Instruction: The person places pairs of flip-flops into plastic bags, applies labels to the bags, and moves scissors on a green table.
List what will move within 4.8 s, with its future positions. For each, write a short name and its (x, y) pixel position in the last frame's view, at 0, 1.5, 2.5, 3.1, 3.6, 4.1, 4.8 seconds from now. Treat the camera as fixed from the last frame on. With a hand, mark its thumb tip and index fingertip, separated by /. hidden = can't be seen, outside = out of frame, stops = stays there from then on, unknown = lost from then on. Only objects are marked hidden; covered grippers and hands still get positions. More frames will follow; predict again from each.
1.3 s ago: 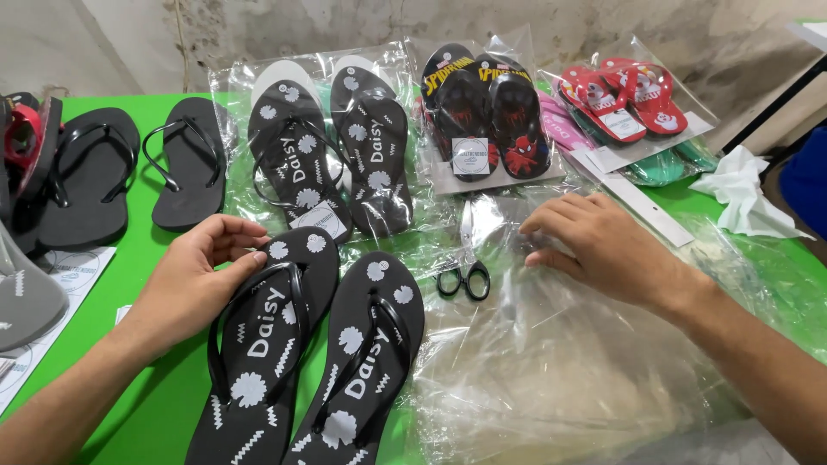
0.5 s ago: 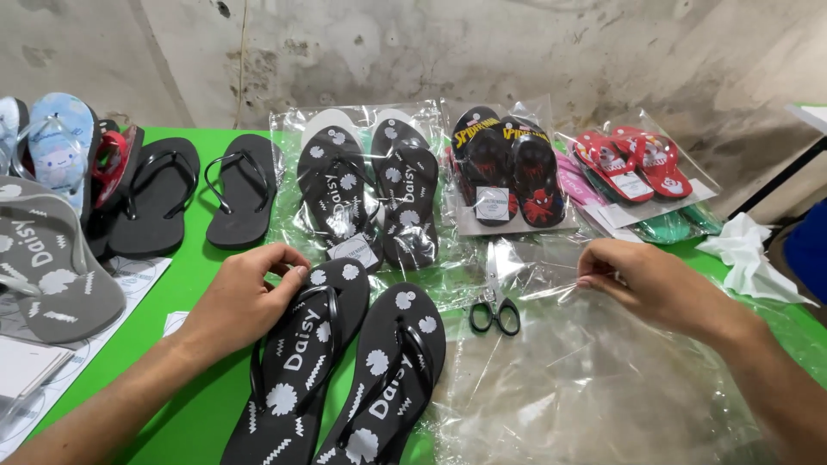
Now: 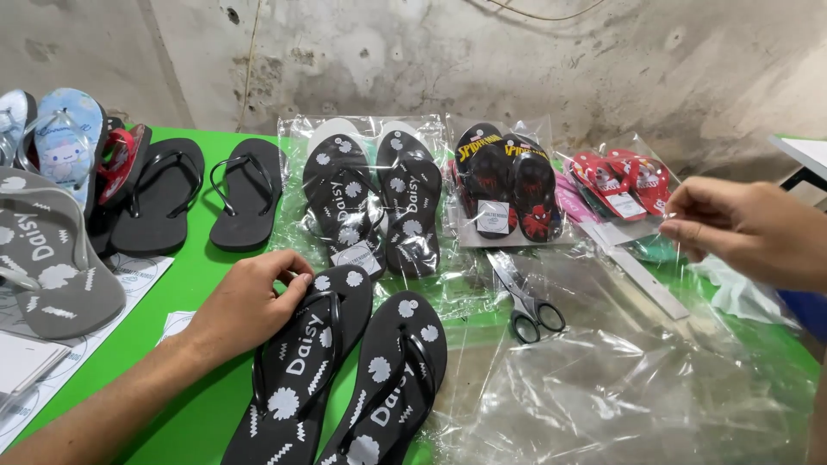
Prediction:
clear plastic bag: (614, 336) (391, 223) (356, 225) (342, 230) (332, 235) (341, 250) (356, 255)
left hand: (307, 275)/(311, 286) (321, 253)/(315, 220) (317, 261)/(313, 244) (311, 259)/(306, 244) (298, 252)/(295, 253) (279, 269)/(276, 273) (286, 283)/(290, 250)
right hand: (667, 229)/(678, 237) (504, 132)/(510, 125) (617, 429)/(612, 448) (674, 362)/(681, 383) (692, 370)/(659, 318) (458, 265)/(480, 251) (464, 263)/(484, 265)

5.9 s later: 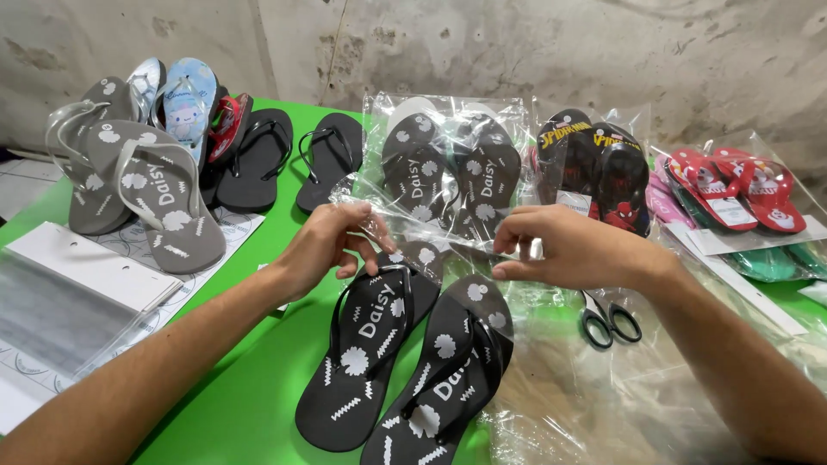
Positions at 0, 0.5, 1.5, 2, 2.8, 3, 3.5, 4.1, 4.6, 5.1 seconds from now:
clear plastic bag: (439, 200) (449, 198) (465, 169) (459, 171) stops
left hand: (369, 206)/(389, 232) (351, 221)/(358, 190) (375, 235)/(372, 192) (369, 235)/(369, 223) (379, 257)/(404, 223) (377, 258)/(406, 224) (382, 249)/(388, 234) (379, 222)/(373, 228) (376, 215)/(370, 222) (373, 226)/(368, 223)
right hand: (493, 272)/(509, 260) (531, 230)/(562, 234) (550, 198)/(556, 155) (536, 201)/(553, 164) (492, 264)/(497, 251) (492, 269)/(498, 255) (491, 268)/(492, 253) (487, 270)/(493, 250) stops

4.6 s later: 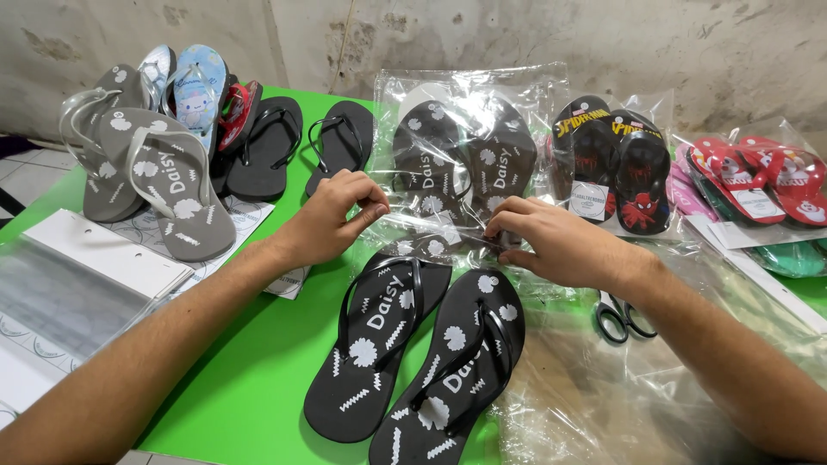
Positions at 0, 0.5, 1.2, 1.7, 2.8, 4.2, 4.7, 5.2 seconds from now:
clear plastic bag: (468, 168) (470, 165) (463, 152) stops
thin black tag fastener: hidden hidden hidden hidden (556, 306) (541, 293) stops
left hand: (386, 205)/(380, 213) (383, 217)/(378, 214) (372, 191)/(361, 191) (369, 198)/(359, 183) (387, 233)/(390, 215) (388, 239)/(391, 219) stops
right hand: (497, 261)/(497, 242) (494, 259)/(500, 239) (513, 239)/(515, 204) (575, 317)/(586, 315) (542, 293)/(554, 291) (530, 272)/(531, 281) (523, 273)/(530, 283) (528, 285)/(531, 282)

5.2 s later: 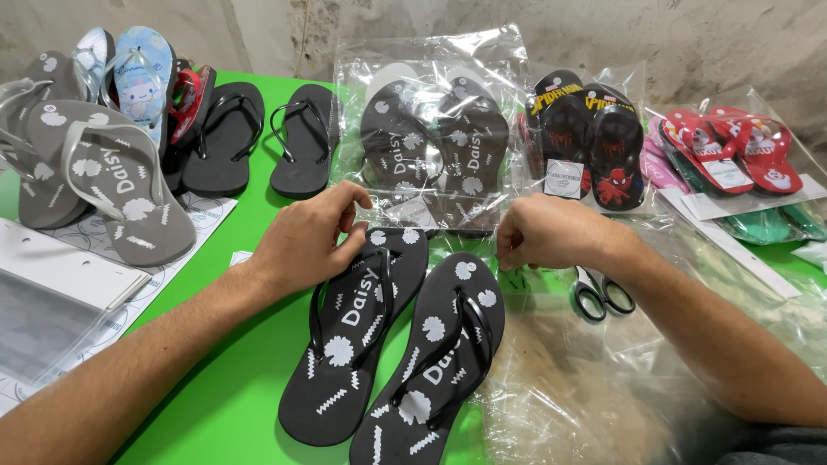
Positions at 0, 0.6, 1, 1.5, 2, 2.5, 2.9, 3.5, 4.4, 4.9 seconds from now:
black Daisy flip-flop: (350, 328) (350, 328) (350, 328) (350, 328) (352, 329) (369, 354) (367, 355) (377, 356) (379, 356) (385, 355)
black Daisy flip-flop: (435, 364) (435, 364) (435, 364) (435, 364) (435, 364) (466, 380) (465, 376) (466, 357) stops
thin black tag fastener: (517, 276) (511, 273) (507, 274) (523, 266) (544, 254) (604, 268) (578, 324) hidden hidden hidden
left hand: (360, 230)/(363, 209) (360, 231)/(363, 210) (361, 231)/(363, 212) (360, 231)/(364, 212) (382, 277)/(398, 267) (460, 400)/(465, 405) (441, 352)/(459, 361) (431, 332)/(464, 326) (416, 352)/(384, 338) (425, 343)/(383, 330)
right hand: (505, 267)/(508, 263) (509, 290)/(507, 260) (504, 285)/(500, 274) (496, 263)/(504, 265) (512, 225)/(515, 236) (531, 224)/(510, 242) (517, 251)/(492, 243) (562, 331)/(552, 319) (551, 321)/(548, 307) (532, 335)/(525, 326)

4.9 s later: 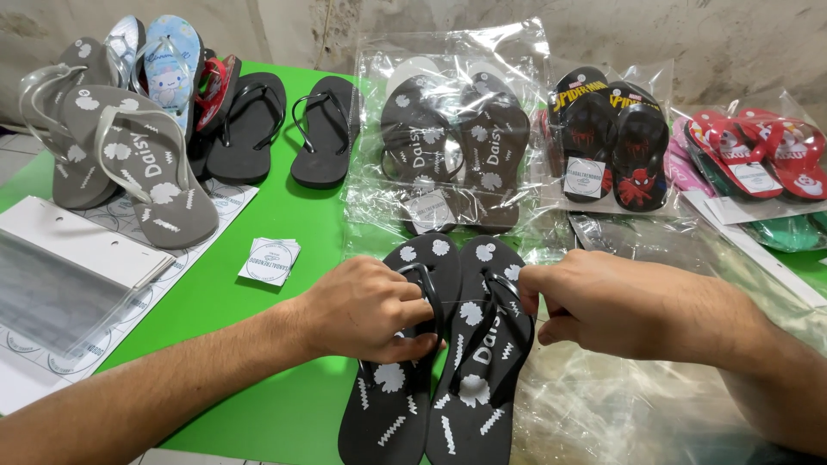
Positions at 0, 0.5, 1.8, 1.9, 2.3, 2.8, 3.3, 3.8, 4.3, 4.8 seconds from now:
left hand: (437, 336)/(397, 322) (422, 325)/(388, 310) (446, 355)/(431, 349) (435, 343)/(452, 346) (448, 336)/(446, 316) (454, 331)/(455, 323) (456, 325)/(454, 314) (455, 321)/(454, 317) (457, 329)/(454, 324) (458, 331)/(455, 326)
right hand: (546, 333)/(539, 324) (533, 351)/(531, 324) (490, 357)/(486, 363) (489, 354)/(488, 361) (484, 339)/(467, 349) (475, 329)/(475, 322) (467, 324)/(475, 319) (472, 321)/(472, 323) (465, 327)/(472, 328) (465, 331)/(474, 329)

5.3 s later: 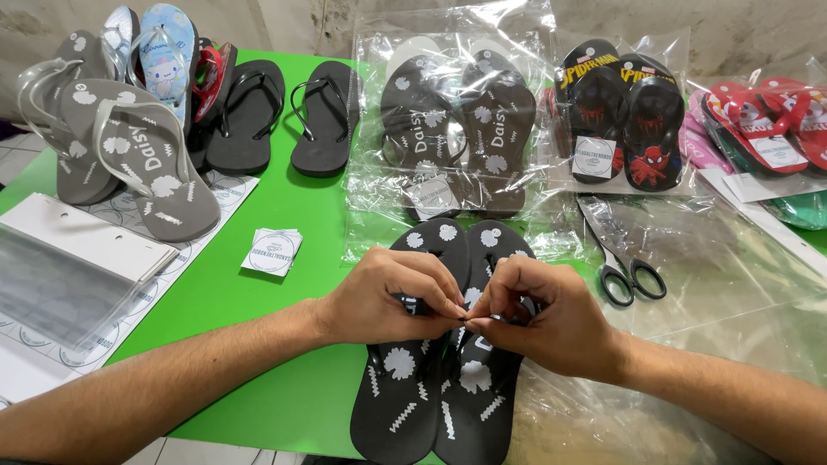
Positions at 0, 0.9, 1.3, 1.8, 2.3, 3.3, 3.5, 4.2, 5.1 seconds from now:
right hand: (469, 324)/(506, 316) (470, 322)/(512, 326) (470, 320)/(518, 317) (468, 320)/(518, 317) (469, 320)/(520, 316) (472, 322)/(533, 323) stops

